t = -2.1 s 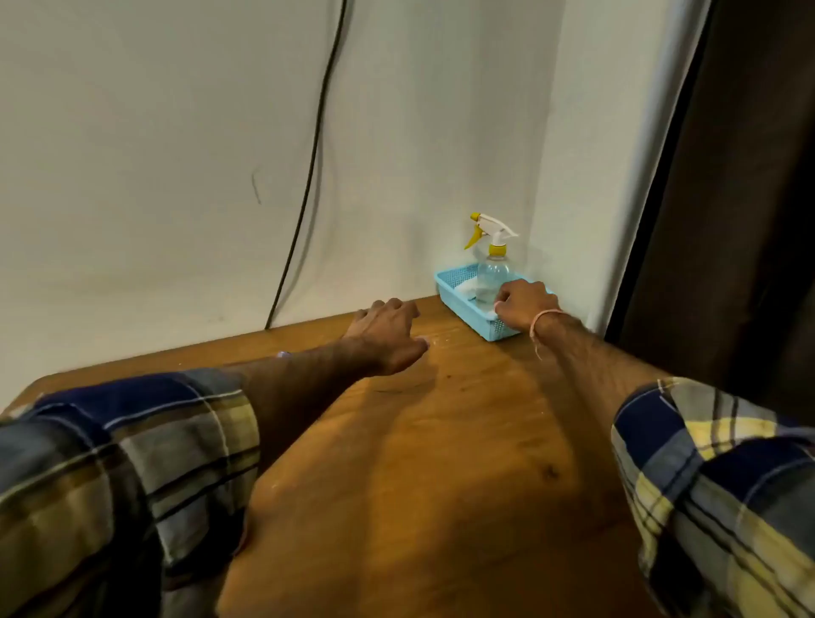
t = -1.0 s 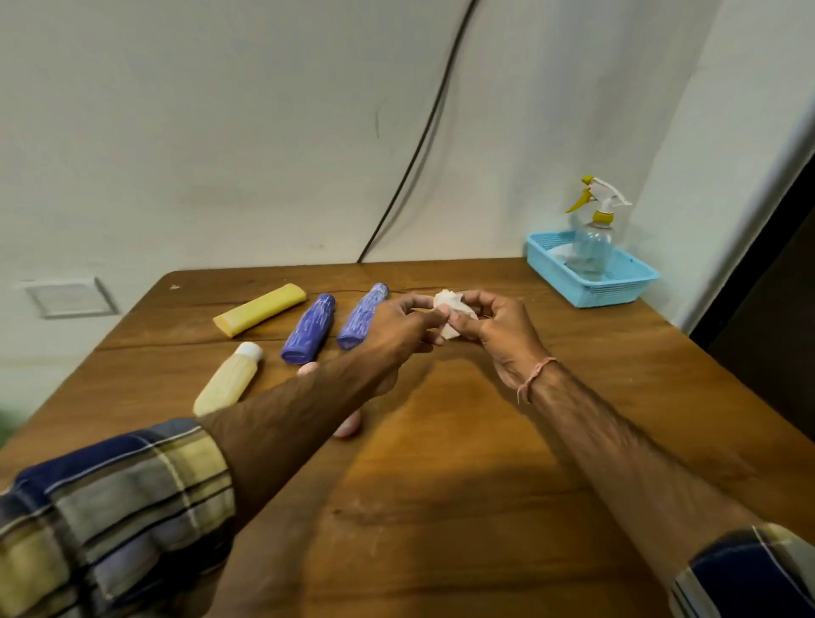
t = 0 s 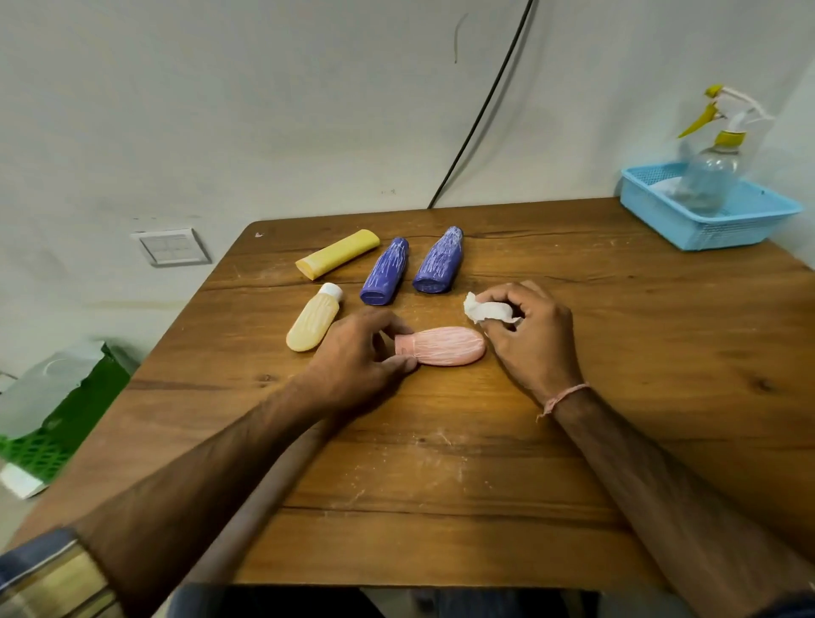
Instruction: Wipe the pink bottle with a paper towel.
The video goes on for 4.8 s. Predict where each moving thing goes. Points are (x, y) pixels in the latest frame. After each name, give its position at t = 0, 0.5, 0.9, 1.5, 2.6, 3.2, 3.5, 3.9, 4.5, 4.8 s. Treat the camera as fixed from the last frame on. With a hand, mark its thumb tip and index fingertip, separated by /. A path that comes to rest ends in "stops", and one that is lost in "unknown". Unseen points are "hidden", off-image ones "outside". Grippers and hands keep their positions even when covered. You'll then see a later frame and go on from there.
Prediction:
crumpled white paper towel: (488, 310) (479, 336) (487, 337) (474, 355) (483, 349) (473, 347) (455, 360) (462, 357) (453, 355) (450, 351)
left hand: (415, 360)/(411, 333) (432, 380)/(421, 348) (431, 376)/(422, 346) stops
right hand: (484, 322)/(479, 304) (492, 343)/(478, 322) (484, 346)/(483, 340) (467, 360)/(470, 335) (471, 356)/(474, 340) (461, 366)/(458, 347) (451, 373)/(450, 353) (458, 361)/(459, 342) (450, 362)/(449, 345) (442, 369)/(439, 349)

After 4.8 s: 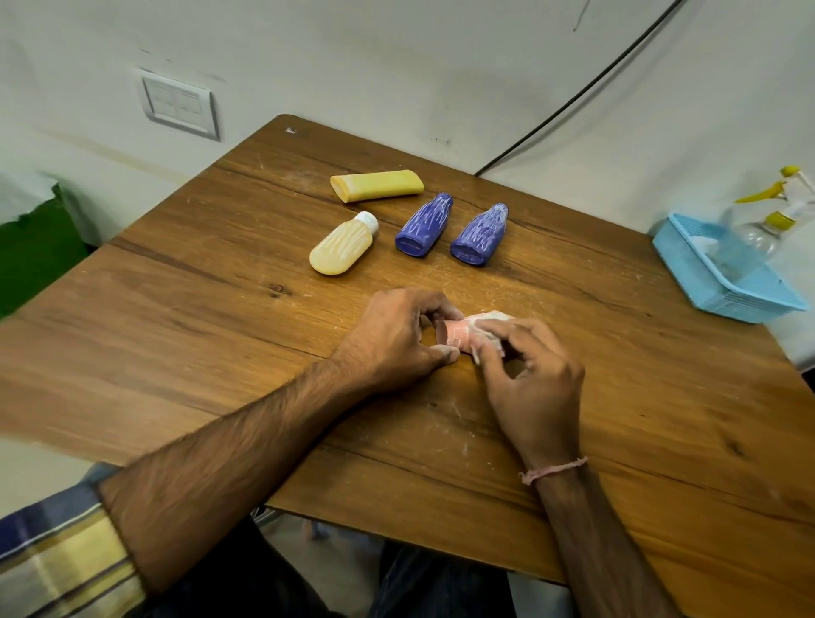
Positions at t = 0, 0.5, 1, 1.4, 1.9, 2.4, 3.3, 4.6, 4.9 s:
crumpled white paper towel: (488, 329) (484, 323) (487, 322) (483, 324) (489, 322) (522, 325) (512, 326) (471, 356) (462, 333)
left hand: (459, 347)/(462, 311) (456, 356)/(457, 323) (456, 357)/(457, 322) (458, 356)/(458, 320) (455, 359)/(457, 321) (455, 362)/(448, 299) (458, 358)/(442, 297) (460, 353)/(457, 321) (459, 352)/(455, 322)
right hand: (473, 343)/(477, 323) (482, 342)/(476, 317) (494, 343)/(482, 322) (490, 347)/(476, 325) (497, 345)/(484, 319) (522, 337)/(514, 311) (513, 335)/(506, 306) (486, 362)/(479, 346) (473, 355)/(461, 340)

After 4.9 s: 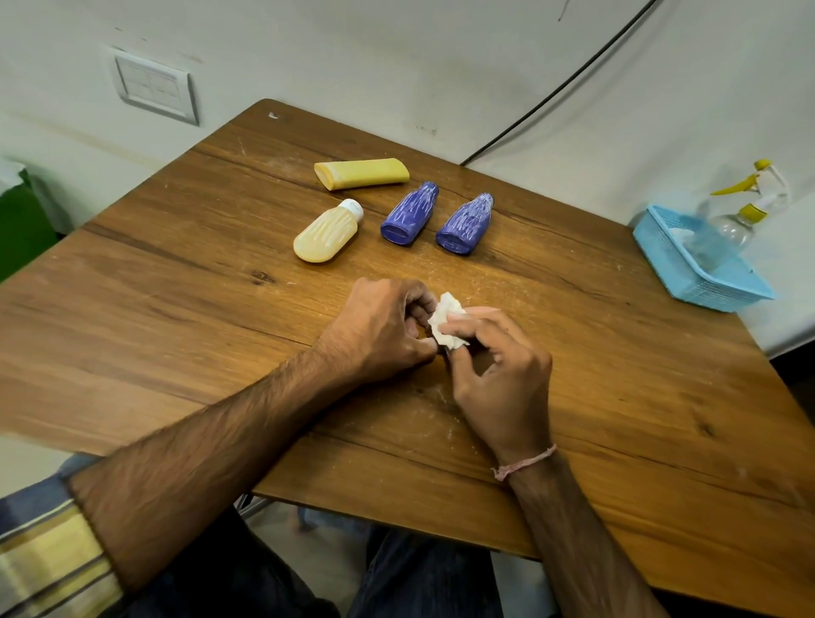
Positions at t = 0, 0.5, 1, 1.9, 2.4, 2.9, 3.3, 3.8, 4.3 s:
crumpled white paper towel: (448, 320) (448, 322) (448, 321) (485, 317) (462, 316) (459, 316) (462, 316) (466, 318) (517, 320)
pink bottle: (472, 319) (475, 318) (476, 317) (462, 321) (449, 324) (447, 324) (446, 323) (447, 327) (467, 320)
right hand: (459, 341)/(447, 326) (459, 345)/(448, 330) (457, 342)/(448, 328) (492, 337)/(479, 312) (473, 332)/(458, 301) (475, 332)/(463, 301) (479, 334)/(464, 305) (478, 337)/(465, 308) (523, 334)/(516, 305)

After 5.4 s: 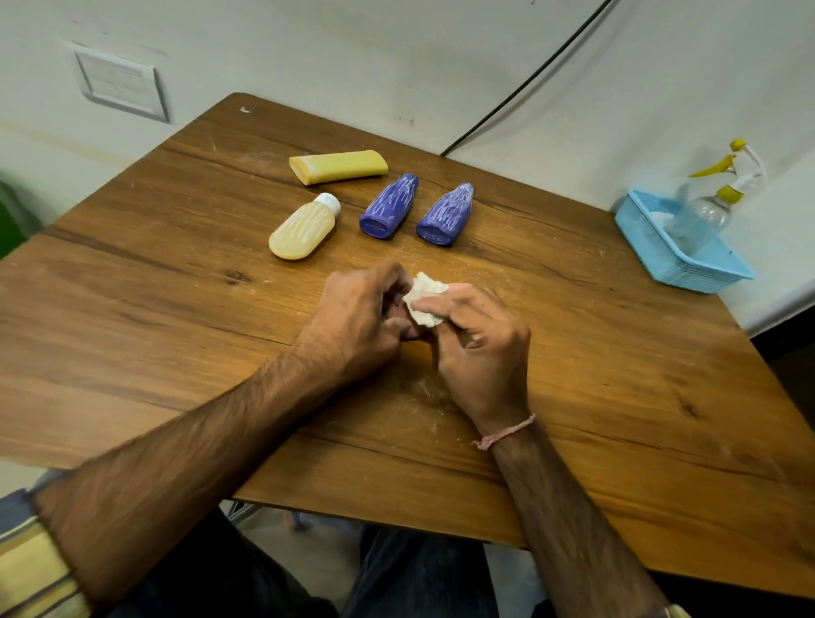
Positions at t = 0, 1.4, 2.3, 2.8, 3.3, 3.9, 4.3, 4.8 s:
crumpled white paper towel: (427, 298) (446, 307) (445, 308) (476, 299) (444, 297) (458, 296) (438, 313) (453, 316)
pink bottle: hidden (425, 309) (425, 309) (442, 303) (430, 307) (435, 310) (418, 313) (437, 302)
left hand: (420, 326)/(413, 289) (424, 312)/(409, 297) (424, 309)/(408, 298) (426, 305)/(407, 298) (431, 327)/(421, 297) (427, 328)/(417, 302) (433, 331)/(417, 307) (427, 317)/(406, 317)
right hand: (446, 314)/(426, 297) (462, 320)/(454, 298) (453, 325)/(447, 308) (480, 315)/(475, 301) (449, 309)/(451, 280) (461, 312)/(459, 288) (454, 329)/(435, 304) (462, 321)/(451, 299)

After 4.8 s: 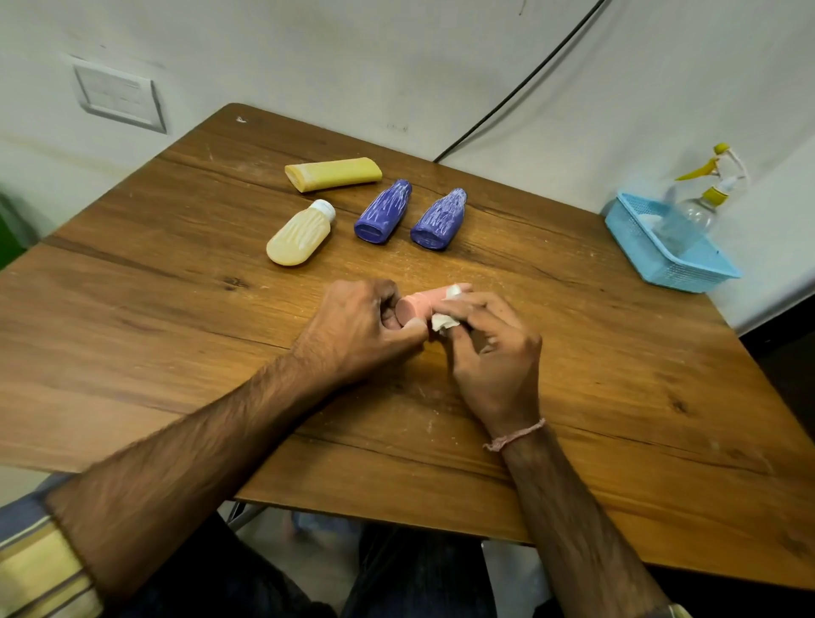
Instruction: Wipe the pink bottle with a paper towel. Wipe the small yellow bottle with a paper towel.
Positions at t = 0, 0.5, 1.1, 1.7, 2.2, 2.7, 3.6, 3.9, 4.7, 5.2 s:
crumpled white paper towel: (446, 316) (433, 299) (446, 305) (472, 287) (486, 308) (446, 286) (502, 305) (497, 306) stops
pink bottle: (430, 302) (414, 306) (425, 309) (436, 306) (446, 311) (431, 306) (508, 236) (529, 249) (535, 248) (528, 249)
left hand: (420, 317)/(400, 317) (422, 290)/(396, 329) (416, 293)/(383, 332) (421, 307)/(392, 323) (419, 331)/(415, 297) (441, 322)/(422, 286) (527, 217)/(509, 200) (558, 231)/(538, 214) (550, 243)/(544, 202) (413, 196)/(406, 169)
right hand: (454, 320)/(444, 299) (444, 319)/(438, 302) (454, 323)/(451, 309) (472, 302)/(477, 270) (489, 318)/(484, 297) (455, 308)/(442, 288) (508, 311)/(511, 291) (502, 306)/(505, 291) (502, 300)/(503, 287) (497, 305)/(500, 292)

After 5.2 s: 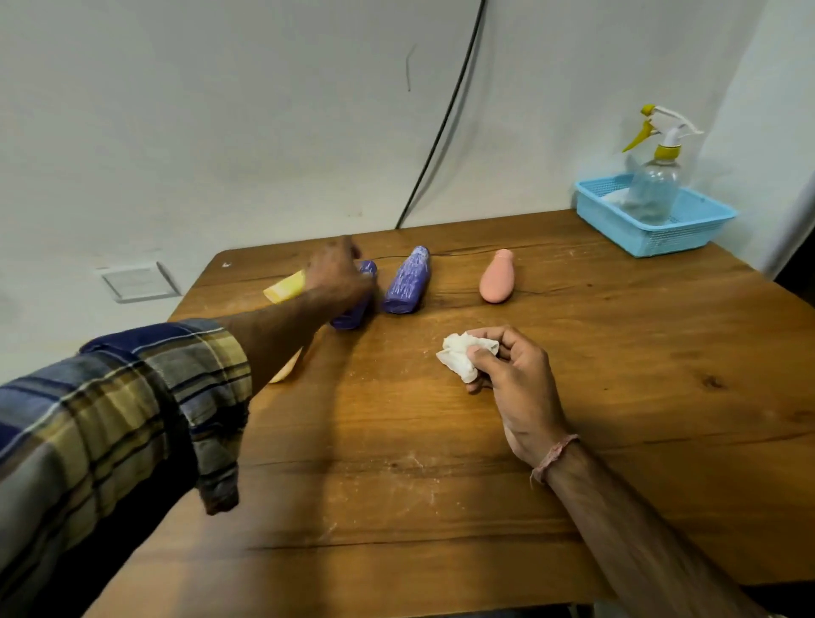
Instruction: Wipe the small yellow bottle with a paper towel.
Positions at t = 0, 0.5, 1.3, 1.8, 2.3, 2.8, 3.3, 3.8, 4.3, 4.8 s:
crumpled white paper towel: (465, 354) (460, 356) (498, 342) (494, 374) (430, 413) (410, 433) (418, 426) (442, 403) (447, 391) (432, 390)
small yellow bottle with white cap: (288, 363) (276, 352) (410, 380) (423, 411) (422, 409) (421, 415) (425, 414) (416, 419) stops
left hand: (372, 276)/(359, 255) (312, 322)/(285, 316) (383, 397)/(377, 368) (416, 436)/(402, 402) (415, 444)/(401, 413) (418, 446)/(402, 415) (411, 439)/(404, 413) (419, 443)/(404, 411) stops
right hand: (471, 351)/(466, 339) (467, 351)/(459, 341) (491, 345)/(498, 316) (500, 390)/(494, 368) (444, 429)/(421, 400) (420, 447)/(403, 419) (439, 439)/(412, 413) (475, 416)/(439, 395) (492, 399)/(447, 384) (442, 413)/(437, 397)

